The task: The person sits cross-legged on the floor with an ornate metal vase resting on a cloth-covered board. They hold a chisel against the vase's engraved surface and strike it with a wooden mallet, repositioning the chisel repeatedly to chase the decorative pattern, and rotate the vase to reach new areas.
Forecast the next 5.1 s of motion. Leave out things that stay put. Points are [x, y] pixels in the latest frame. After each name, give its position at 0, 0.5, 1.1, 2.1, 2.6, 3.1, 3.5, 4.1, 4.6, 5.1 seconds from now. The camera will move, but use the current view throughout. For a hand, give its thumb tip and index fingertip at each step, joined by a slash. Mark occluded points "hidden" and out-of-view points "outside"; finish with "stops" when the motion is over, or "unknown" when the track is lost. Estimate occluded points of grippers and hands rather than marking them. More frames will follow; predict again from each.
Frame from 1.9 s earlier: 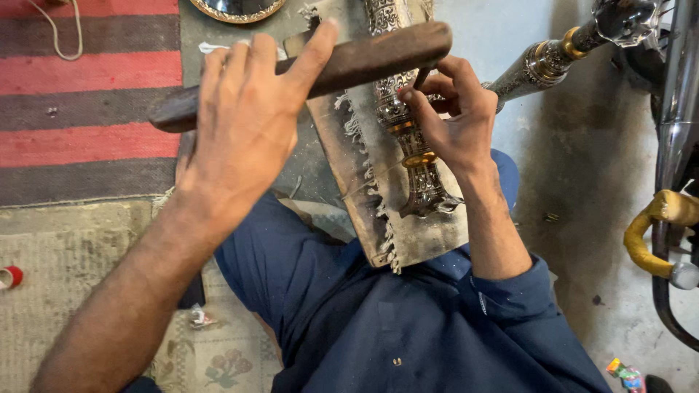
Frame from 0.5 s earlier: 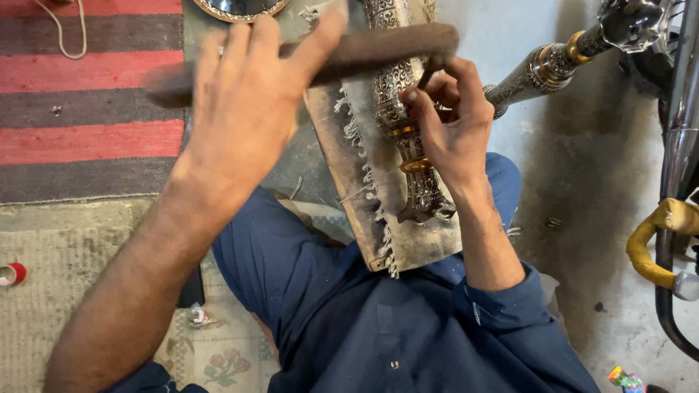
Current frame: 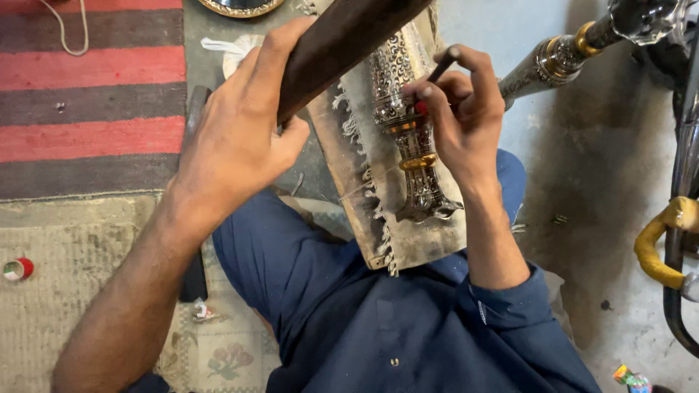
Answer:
dark wooden mallet stick: [322, 55] [299, 49] [310, 43] [323, 8] [310, 27] [327, 22] [314, 22] [315, 25] [301, 1] outside
left hand: [294, 119]/[300, 26] [298, 56]/outside [285, 53]/outside [300, 43]/outside [276, 59]/outside [299, 62]/outside [309, 31]/outside [307, 38]/outside [295, 25]/outside [303, 4]/outside

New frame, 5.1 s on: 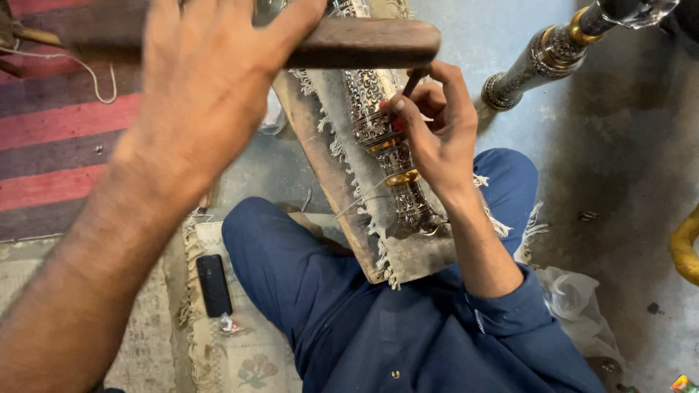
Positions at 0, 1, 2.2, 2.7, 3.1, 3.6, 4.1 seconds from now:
dark wooden mallet stick: [246, 39] [306, 39] [259, 36] [285, 25] [236, 37] [288, 44] [298, 35]
left hand: [255, 49]/outside [289, 57]/[317, 21] [269, 46]/[316, 14] [265, 52]/[292, 5] [242, 36]/[301, 1] [283, 71]/outside [276, 58]/[311, 7]
right hand: [399, 102]/[416, 68] [404, 105]/[430, 82] [405, 106]/[420, 77] [406, 97]/[425, 74] [401, 95]/[412, 72] [405, 102]/[425, 79] [402, 105]/[424, 79]

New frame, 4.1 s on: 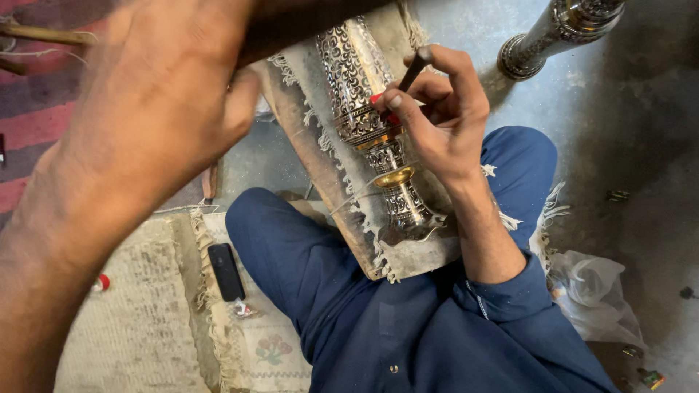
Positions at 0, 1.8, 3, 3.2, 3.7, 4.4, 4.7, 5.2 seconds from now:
dark wooden mallet stick: [262, 27] hidden [302, 241] stops
small metal chisel: [407, 80] [395, 68] [491, 73] [494, 98] [484, 91] [470, 81] [504, 126] [519, 110]
right hand: [393, 95]/[416, 64] [392, 90]/[399, 53] [456, 61]/[470, 73] [464, 80]/[472, 92] [380, 94]/[399, 76] [454, 90]/[465, 81] [487, 125]/[493, 101] [495, 124]/[512, 95]

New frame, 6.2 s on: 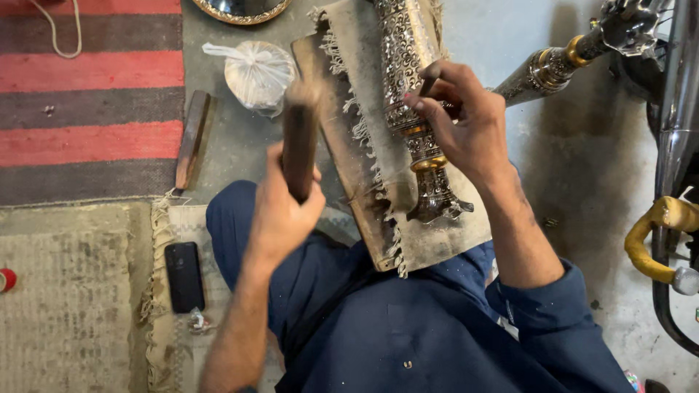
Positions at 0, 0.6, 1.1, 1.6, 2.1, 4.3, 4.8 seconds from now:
dark wooden mallet stick: [299, 151] [336, 76] [307, 102] [324, 79] [302, 90] hidden [307, 41]
small metal chisel: [426, 86] [426, 83] [424, 88] [424, 86] [423, 84] [428, 58] [427, 58]
left hand: [315, 185]/[298, 145] [298, 114]/[328, 39] [294, 118]/[326, 48] [288, 112]/[314, 44] [283, 106]/[318, 38] unknown
right hand: [418, 99]/[429, 72] [415, 98]/[428, 68] [415, 98]/[428, 66] [415, 98]/[427, 67] [419, 95]/[428, 63] [415, 77]/[433, 35] [417, 78]/[430, 36]

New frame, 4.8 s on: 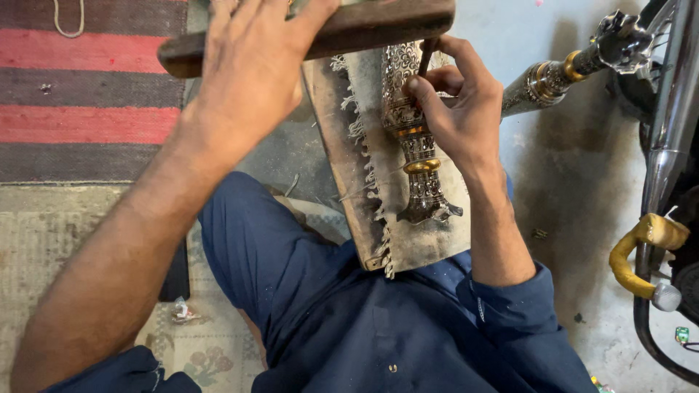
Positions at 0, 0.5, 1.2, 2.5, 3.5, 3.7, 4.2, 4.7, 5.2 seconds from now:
dark wooden mallet stick: [306, 35] [306, 21] [313, 10] [313, 73] [308, 96] [309, 94] [298, 78] [296, 46] [289, 95]
small metal chisel: [425, 61] [423, 63] [429, 59] [420, 80] [416, 81] [415, 80] [413, 82] [421, 64] [453, 31]
left hand: [290, 55]/[320, 0] [289, 47]/outside [293, 45]/outside [300, 126]/[282, 68] [296, 118]/[309, 50] [296, 118]/[305, 48] [290, 107]/[303, 40] [295, 93]/[285, 12] [274, 123]/[287, 62]
right hand: [414, 80]/[429, 40] [414, 82]/[428, 40] [418, 78]/[432, 38] [414, 99]/[424, 61] [413, 101]/[418, 59] [414, 101]/[416, 60] [415, 101]/[412, 64] [417, 85]/[418, 48] [439, 57]/[437, 24]

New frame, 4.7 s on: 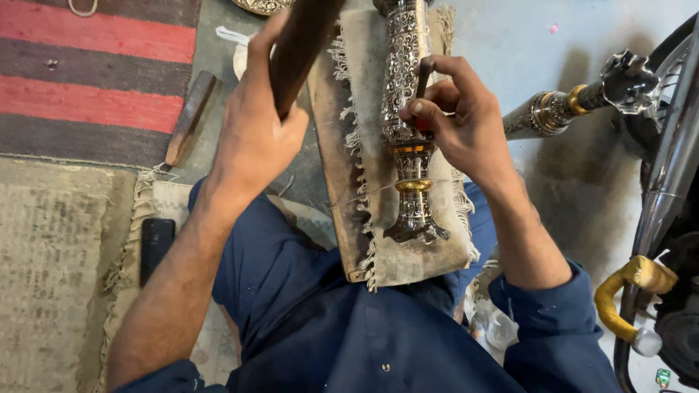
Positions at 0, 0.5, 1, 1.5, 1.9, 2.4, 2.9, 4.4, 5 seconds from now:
dark wooden mallet stick: [295, 55] [286, 101] [277, 149] [283, 78] [296, 90] [309, 98] [308, 87] [307, 115] [307, 204]
small metal chisel: [422, 84] [457, 55] [398, 86] [399, 87] [396, 89] [397, 87] [396, 91] [376, 101] hidden
left hand: [291, 100]/[286, 20] [269, 127]/[286, 68] [329, 175]/[309, 139] [291, 132]/[274, 79] [296, 127]/[294, 61] [289, 123]/[293, 61] [290, 118]/[287, 53] [285, 147]/[282, 91] [313, 219]/[304, 176]
right hand: [416, 104]/[420, 68] [440, 79]/[442, 46] [407, 106]/[393, 70] [403, 110]/[393, 72] [403, 112]/[390, 73] [404, 114]/[391, 76] [406, 112]/[391, 78] [396, 112]/[372, 84] [447, 87]/[461, 63]

